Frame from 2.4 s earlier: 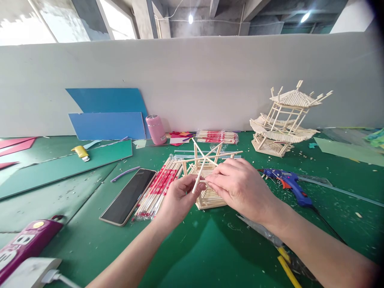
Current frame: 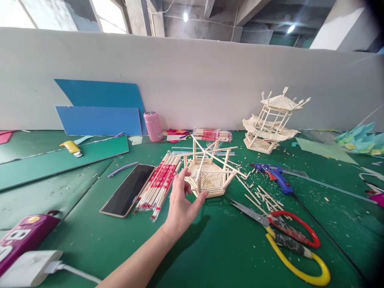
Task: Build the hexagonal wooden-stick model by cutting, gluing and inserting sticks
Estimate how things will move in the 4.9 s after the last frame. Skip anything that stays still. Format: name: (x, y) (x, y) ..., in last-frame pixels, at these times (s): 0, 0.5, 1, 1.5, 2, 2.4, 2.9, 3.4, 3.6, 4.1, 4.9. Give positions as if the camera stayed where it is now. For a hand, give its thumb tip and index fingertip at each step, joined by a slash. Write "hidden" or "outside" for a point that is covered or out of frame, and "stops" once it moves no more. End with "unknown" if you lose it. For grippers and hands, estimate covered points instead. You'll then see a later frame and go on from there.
thin wooden crosspiece stick: (216, 172) (216, 172) (216, 172) (216, 172) (218, 172) (215, 171) (206, 170) (203, 172) stops
left hand: (203, 191)/(190, 168) (203, 191)/(190, 167) (198, 188)/(185, 166) (198, 189)/(191, 170) (202, 181)/(199, 172) (202, 178)/(203, 174) (202, 179)/(205, 170) (201, 181)/(206, 179) (201, 180)/(206, 178) (201, 178)/(208, 171) (201, 178)/(207, 172)

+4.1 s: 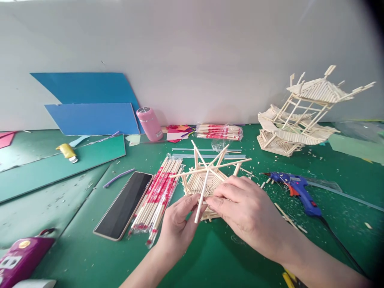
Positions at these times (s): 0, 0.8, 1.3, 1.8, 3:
thin wooden crosspiece stick: (205, 203) (205, 203) (205, 202) (227, 203) (226, 202)
left hand: (203, 208)/(212, 201) (203, 209)/(212, 202) (203, 208)/(212, 203) (205, 207)/(205, 198) (203, 211)/(200, 195)
right hand: (215, 203)/(210, 207) (216, 205)/(210, 208) (215, 204)/(210, 206) (246, 211)/(240, 191) (271, 205)/(265, 187)

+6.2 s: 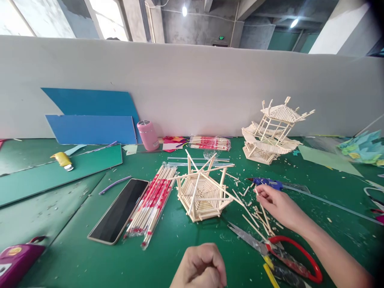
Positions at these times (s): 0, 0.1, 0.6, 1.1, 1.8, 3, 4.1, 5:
short pale wooden stick: (263, 210) (262, 208) (253, 219) (247, 216) (281, 188) (234, 234) (227, 201) (202, 220)
left hand: (221, 271)/outside (218, 270)/outside (237, 235)/(236, 256) (252, 235)/(256, 243) (246, 223)/(254, 240) (218, 241)/(220, 268) (194, 203)/(195, 194) (194, 207)/(201, 195)
right hand: (257, 197)/(256, 197) (257, 192)/(255, 190) (253, 196)/(254, 198) (250, 199)/(250, 201) (290, 180)/(294, 180) (254, 230)/(254, 229) (230, 201)/(224, 200) (206, 199)/(205, 204)

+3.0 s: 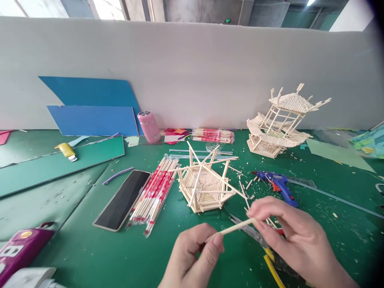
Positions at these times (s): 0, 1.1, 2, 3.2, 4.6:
thin wooden crosspiece stick: (215, 191) (212, 191) hidden hidden (202, 193)
short pale wooden stick: (235, 228) (229, 194) (202, 213) (202, 214) (205, 211)
left hand: (219, 234)/(220, 260) (195, 195)/(195, 187) (195, 199)/(202, 188) (194, 199)/(204, 188) (195, 197)/(196, 188)
right hand: (257, 224)/(257, 224) (232, 194)/(226, 193) (207, 192)/(206, 196) (206, 194)/(202, 194) (208, 193)/(204, 193)

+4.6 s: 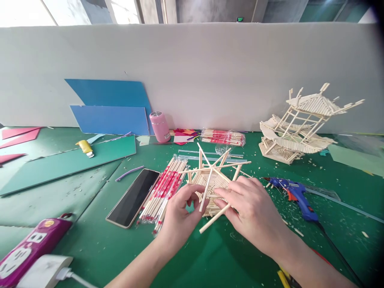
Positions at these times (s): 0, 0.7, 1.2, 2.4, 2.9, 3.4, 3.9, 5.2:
thin wooden crosspiece stick: (213, 197) (213, 195) (226, 198) (223, 198) (220, 196) (222, 196) (219, 193) (232, 198)
short pale wooden stick: (216, 217) (216, 220) (233, 213) (235, 203) (226, 199) (225, 198) (221, 196) (216, 194)
left hand: (206, 201)/(206, 192) (208, 200)/(213, 195) (210, 202)/(211, 194) (214, 203)/(211, 203) (217, 202)/(212, 207) (214, 204)/(213, 199) (215, 204)/(215, 199) (192, 192)/(198, 186)
right hand: (220, 198)/(215, 197) (221, 196)/(217, 201) (247, 216)/(238, 208) (238, 205)/(233, 201) (237, 202)/(231, 198) (245, 202)/(239, 199) (238, 199)/(230, 196) (236, 196)/(231, 199)

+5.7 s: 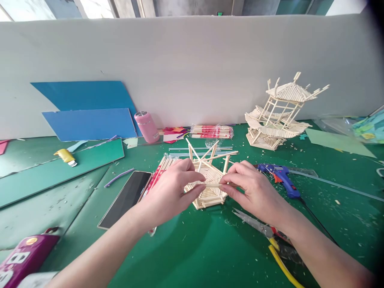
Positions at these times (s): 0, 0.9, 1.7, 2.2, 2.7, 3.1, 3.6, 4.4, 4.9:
short pale wooden stick: (211, 185) (225, 184) (221, 185) (234, 184) (242, 184) (198, 245) (165, 215) (176, 198) (175, 199)
left hand: (203, 185)/(207, 184) (205, 185)/(203, 192) (205, 185)/(203, 193) (188, 179)/(193, 173) (201, 211)/(199, 220) (198, 226)/(217, 248) (186, 202)/(187, 197) (203, 192)/(208, 184) (202, 193)/(206, 185)
right hand: (223, 186)/(220, 187) (246, 175)/(240, 177) (241, 183)/(238, 187) (243, 183)/(242, 188) (263, 195)/(259, 198) (228, 236)/(224, 244) (215, 190)/(205, 186) (206, 185)/(198, 186) (205, 184)/(198, 186)

